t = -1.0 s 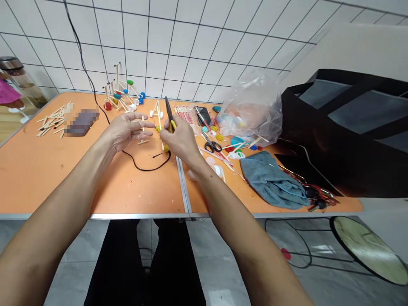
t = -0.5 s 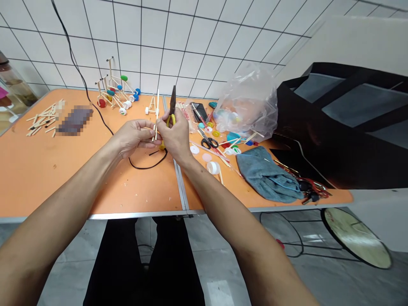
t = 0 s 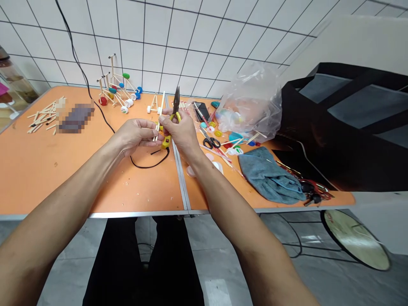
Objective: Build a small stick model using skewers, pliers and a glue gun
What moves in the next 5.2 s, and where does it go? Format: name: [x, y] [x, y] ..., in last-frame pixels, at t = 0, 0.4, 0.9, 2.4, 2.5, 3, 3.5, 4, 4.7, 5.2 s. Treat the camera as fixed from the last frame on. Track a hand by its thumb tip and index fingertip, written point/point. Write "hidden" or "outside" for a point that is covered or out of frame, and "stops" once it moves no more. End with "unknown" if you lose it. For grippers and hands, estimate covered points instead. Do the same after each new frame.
yellow-handled pliers: [176, 111] [174, 113] [174, 113] [160, 127] stops
left hand: [160, 134]/[157, 132] [162, 134]/[159, 132] [163, 133]/[160, 132] [154, 132]/[150, 126] [154, 132]/[150, 127] [152, 133]/[151, 130] [151, 134]/[152, 131] [153, 134]/[152, 131] [157, 130]/[152, 130] [157, 129]/[153, 128]
right hand: [151, 112]/[163, 113] [154, 117]/[163, 118] [153, 117]/[163, 118] [161, 135]/[154, 137] [164, 136]/[155, 138] [164, 136]/[157, 137] [163, 136]/[157, 140] [158, 133]/[159, 136] [154, 131]/[155, 133] [155, 127]/[156, 135]

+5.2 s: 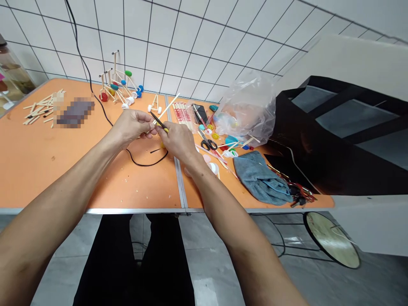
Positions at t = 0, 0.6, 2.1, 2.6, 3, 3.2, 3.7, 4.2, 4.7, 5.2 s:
yellow-handled pliers: [162, 126] [174, 117] [179, 112] [190, 109] [191, 118] [191, 120] [190, 122] [182, 130] [158, 123] [158, 124]
long wooden stick: [167, 108] [161, 98] [170, 117] [176, 115] [185, 135] [187, 138] [186, 142] [181, 153] stops
short wooden stick: hidden [147, 116] [158, 126] [160, 123] [147, 115] [146, 116] [140, 119] [138, 117] [147, 126] [148, 130]
short wooden stick: hidden hidden hidden [162, 122] [148, 114] [147, 116] [142, 119] [139, 117] hidden hidden
left hand: [158, 128]/[154, 127] [150, 121]/[147, 119] [161, 131]/[157, 130] [165, 125]/[160, 124] [149, 119]/[149, 108] [148, 119]/[146, 109] [144, 114]/[137, 108] [142, 112]/[135, 107] [154, 121]/[146, 116] [155, 125]/[151, 120]
right hand: [156, 126]/[156, 133] [161, 117]/[160, 121] [158, 107]/[162, 115] [167, 104]/[173, 115] unknown

